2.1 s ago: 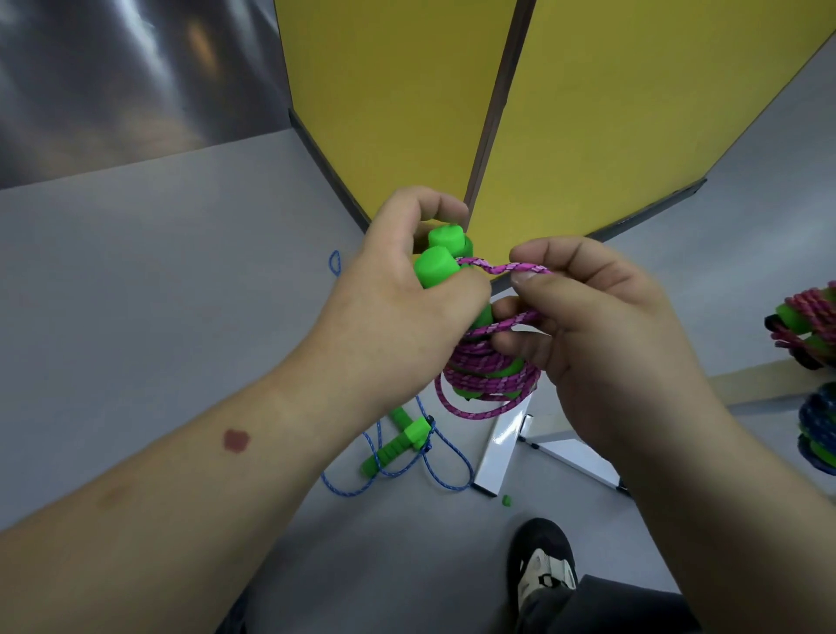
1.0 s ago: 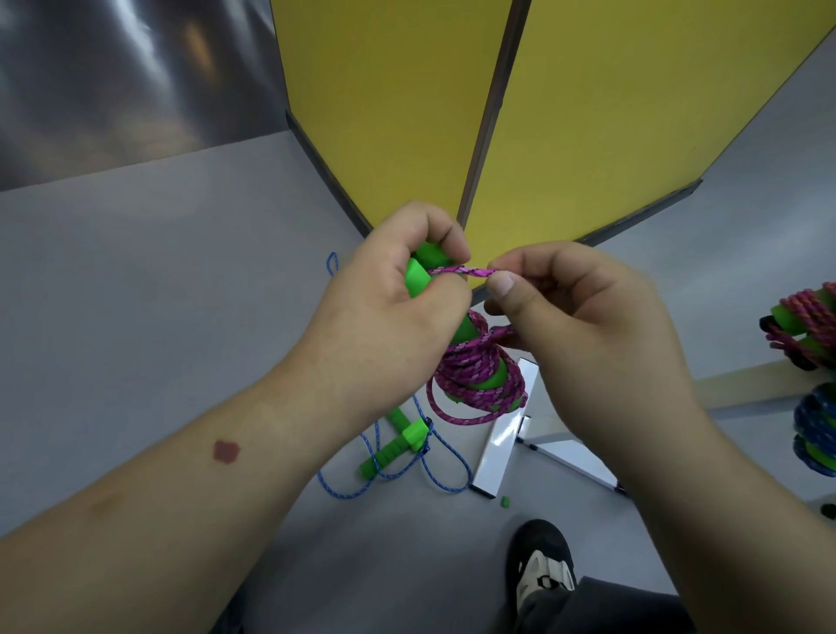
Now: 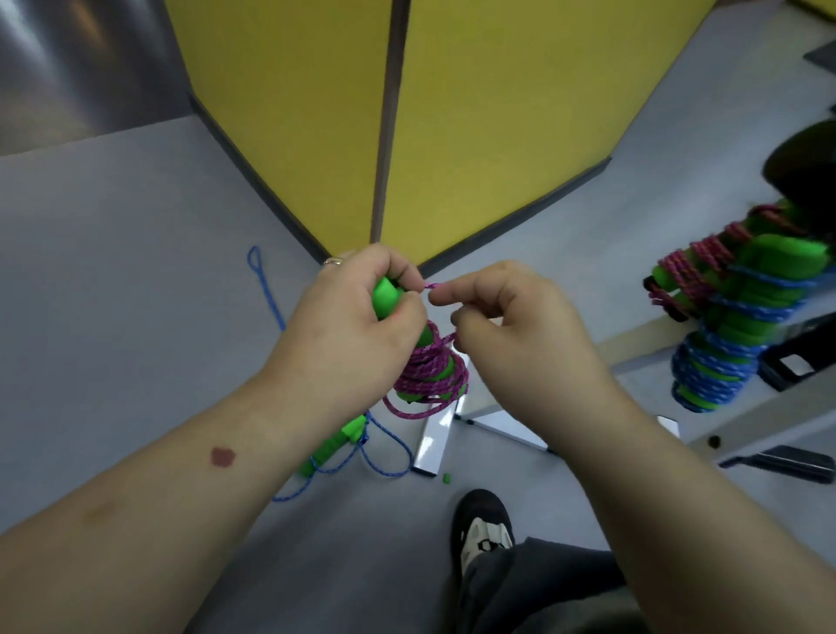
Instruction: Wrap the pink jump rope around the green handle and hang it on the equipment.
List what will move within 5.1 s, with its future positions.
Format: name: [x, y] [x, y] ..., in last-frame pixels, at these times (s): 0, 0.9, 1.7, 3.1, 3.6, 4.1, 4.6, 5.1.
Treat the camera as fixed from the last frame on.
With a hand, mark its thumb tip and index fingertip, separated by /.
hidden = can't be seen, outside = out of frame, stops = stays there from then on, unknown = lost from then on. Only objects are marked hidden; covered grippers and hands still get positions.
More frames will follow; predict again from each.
magenta-pink jump rope with green handles: [425, 359] [473, 390] [480, 399] [513, 439] [514, 435] [514, 431] stops
blue jump rope with green handles: [738, 327] [738, 327] [738, 327] [738, 327] [769, 361] [741, 374] [706, 352] [653, 359]
left hand: [412, 294]/[423, 293] [476, 336]/[484, 333] [486, 366]/[503, 337] [541, 347]/[541, 324] [786, 362]/[734, 325] [719, 314]/[691, 315] [702, 281]/[682, 278] [647, 268]/[627, 273]
right hand: [471, 309]/[425, 297] [501, 347]/[484, 339] [506, 347]/[503, 329] [549, 402]/[540, 385] unknown

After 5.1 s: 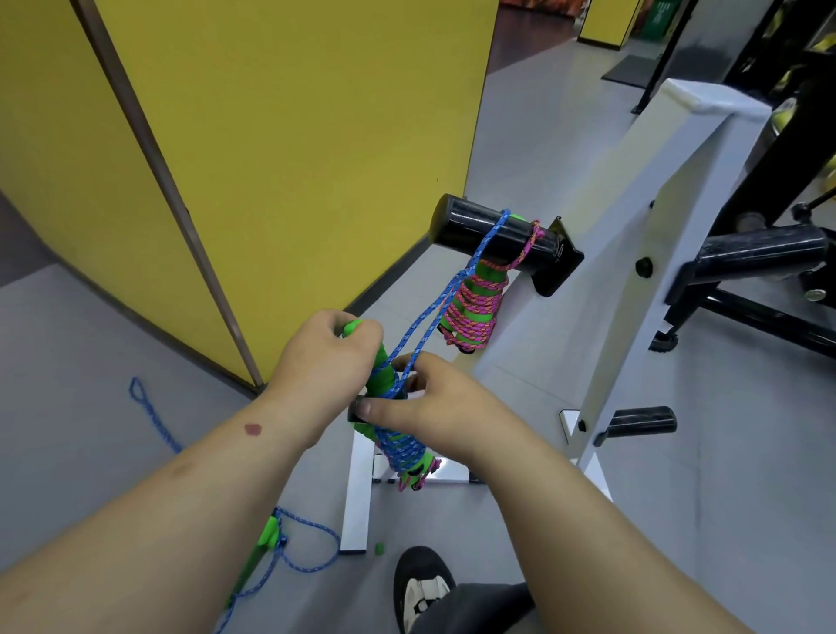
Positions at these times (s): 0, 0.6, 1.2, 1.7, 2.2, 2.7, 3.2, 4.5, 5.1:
blue jump rope with green handles: [388, 405] [339, 363] [108, 422] outside [60, 466] [69, 488] [52, 468] [51, 491] [40, 504]
left hand: [372, 329]/[376, 333] [363, 306]/[329, 298] [67, 327]/[101, 322] outside/[20, 378] [29, 362]/[50, 366] [63, 374]/[68, 380] [47, 366]/[104, 353] [70, 386]/[124, 370] [83, 422]/[121, 380]
right hand: [356, 403]/[380, 380] [331, 357]/[328, 331] [108, 387]/[58, 363] [3, 392]/outside [132, 336]/[113, 369] [120, 330]/[100, 363] [103, 335]/[92, 352] [146, 323]/[100, 323] [142, 346]/[105, 322]

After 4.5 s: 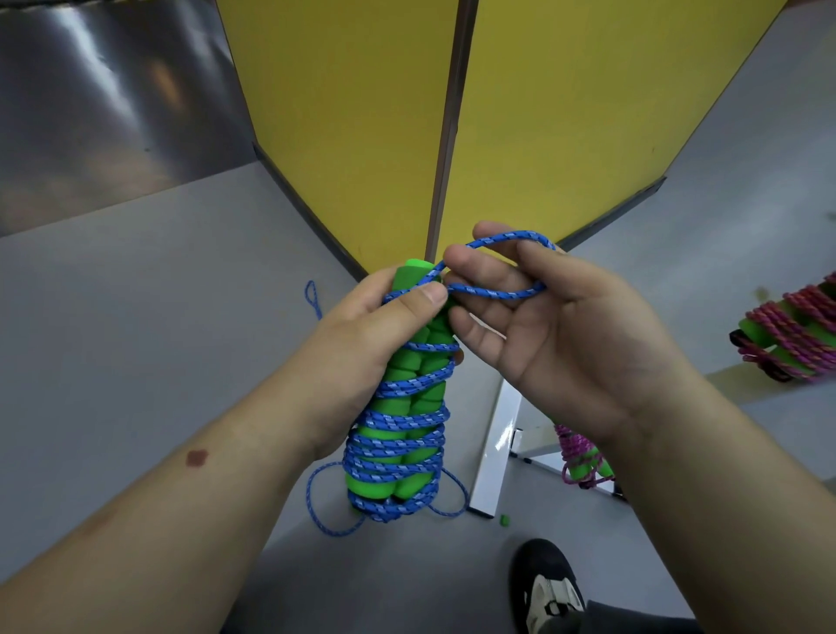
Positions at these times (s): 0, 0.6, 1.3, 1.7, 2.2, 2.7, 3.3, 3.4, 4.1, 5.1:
blue jump rope with green handles: [408, 395] [407, 406] [402, 373] [407, 371] [411, 389] [419, 380] [420, 391] [416, 391] [415, 382] [755, 378]
left hand: [438, 293]/[454, 288] [466, 338]/[470, 299] [437, 289]/[440, 254] [440, 266]/[415, 245] [462, 292]/[405, 270] [421, 270]/[421, 246] [418, 277]/[431, 273] [409, 281]/[420, 273] [401, 280]/[395, 254] [729, 283]/[698, 218]
right hand: [511, 244]/[470, 232] [498, 269]/[466, 233] [488, 266]/[466, 272] [477, 264]/[445, 275] [486, 268]/[464, 299] [488, 260]/[481, 276] [450, 278]/[465, 297] [441, 282]/[457, 300] [447, 307]/[418, 300] [835, 267]/[748, 259]

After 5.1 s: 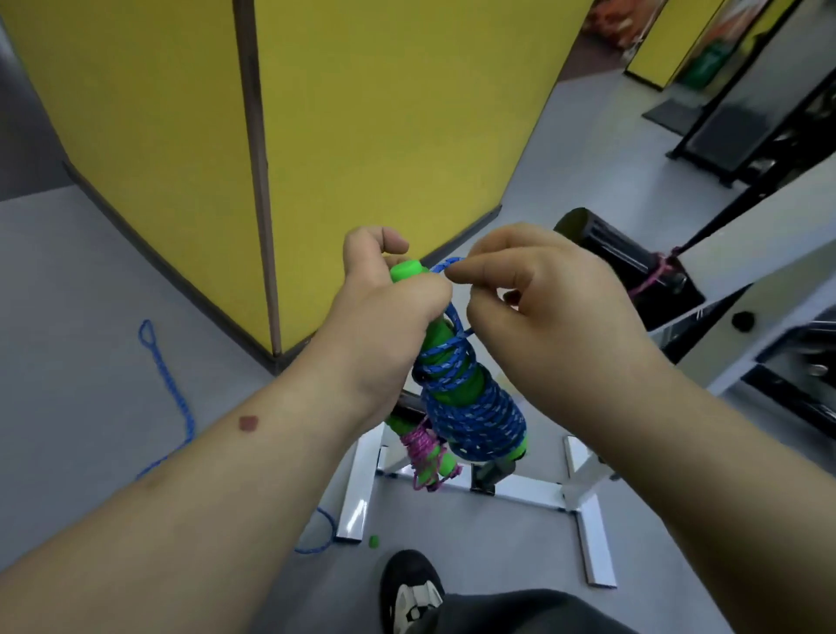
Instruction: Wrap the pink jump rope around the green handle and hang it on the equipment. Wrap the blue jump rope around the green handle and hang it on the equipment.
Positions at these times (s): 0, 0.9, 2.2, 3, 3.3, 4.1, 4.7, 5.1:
blue jump rope with green handles: [457, 376] [545, 328] [594, 350] [629, 374] [609, 382] [560, 389] stops
left hand: [430, 302]/[414, 250] [559, 232]/[548, 205] [573, 245]/[614, 254] [618, 294]/[650, 285] [599, 297]/[629, 280] [554, 312]/[563, 265] [542, 274]/[553, 220] [522, 255]/[548, 188]
right hand: [485, 286]/[444, 282] [619, 207]/[581, 209] [620, 228]/[599, 228] [647, 250]/[644, 256] [652, 247]/[644, 255] [659, 245]/[630, 224] [649, 259]/[626, 234] [607, 263]/[613, 191]

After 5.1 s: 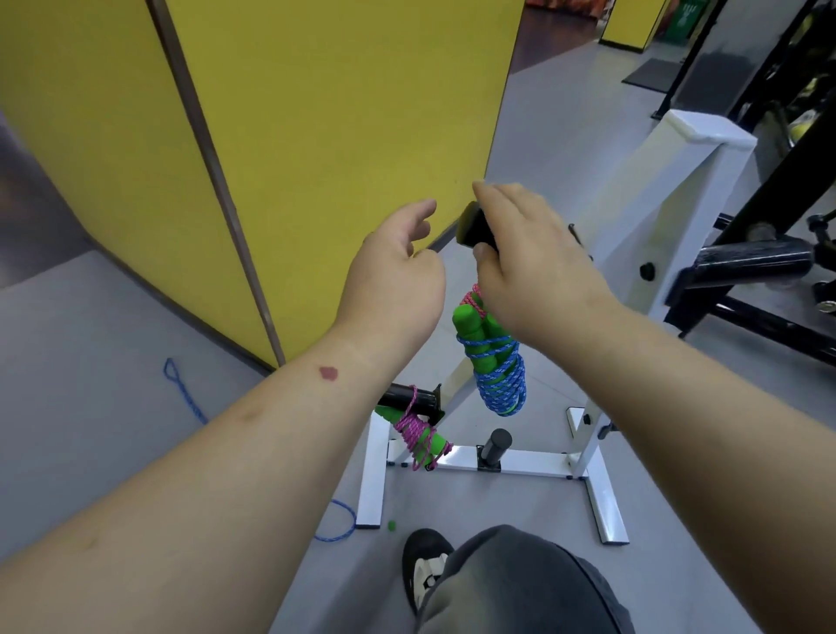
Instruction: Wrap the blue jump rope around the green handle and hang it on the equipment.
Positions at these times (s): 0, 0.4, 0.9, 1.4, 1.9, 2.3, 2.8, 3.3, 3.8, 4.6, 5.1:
blue jump rope with green counter handles: [340, 526] [340, 526] [340, 526] [340, 526] [237, 501] [239, 507] [217, 504] [211, 489] [173, 474] [170, 453] [37, 523]
left hand: [413, 250]/[429, 193] [294, 317]/[286, 250] [133, 511]/[119, 439] [212, 516]/[214, 468] [273, 535]/[268, 480] [258, 527]/[267, 514] [241, 521]/[243, 514] [224, 514]/[218, 498] [206, 479]/[207, 460] [241, 462]/[216, 451] [176, 489]/[132, 477]
right hand: [489, 244]/[485, 185] [355, 328]/[359, 260] [218, 484]/[217, 413] [268, 502]/[265, 458] [293, 518]/[283, 493] [289, 511]/[281, 502] [266, 517]/[281, 514] [285, 515]/[293, 498] [262, 474]/[254, 464] [238, 423]/[259, 400] [183, 400]/[198, 420]

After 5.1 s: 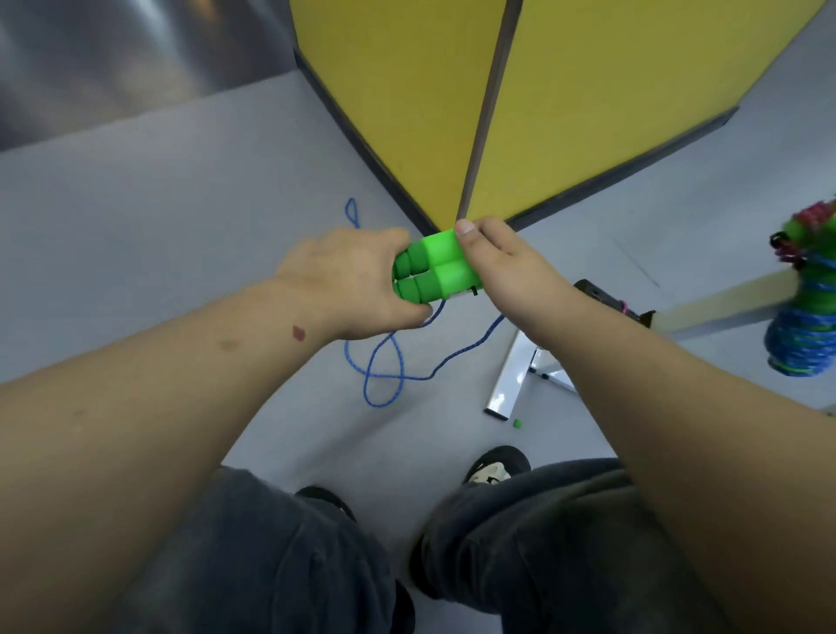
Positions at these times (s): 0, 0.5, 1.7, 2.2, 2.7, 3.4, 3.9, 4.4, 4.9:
blue jump rope with green counter handles: [426, 271] [424, 251] [404, 266] [387, 275] [387, 275] [411, 295] [408, 275] [383, 248] [411, 298]
left hand: [428, 305]/[394, 277] [435, 299]/[373, 247] [445, 286]/[394, 291] [433, 239]/[401, 287] [424, 195]/[426, 274] [448, 328]/[395, 312] [443, 276]/[423, 297] [421, 265]/[380, 271] [449, 332]/[424, 317]
right hand: [463, 217]/[456, 247] [480, 154]/[488, 228] [471, 212]/[461, 222] [475, 240]/[481, 262] [485, 229]/[472, 250] [452, 266]/[470, 277] [452, 245]/[461, 240] [425, 270]/[446, 295] [444, 257]/[457, 269]

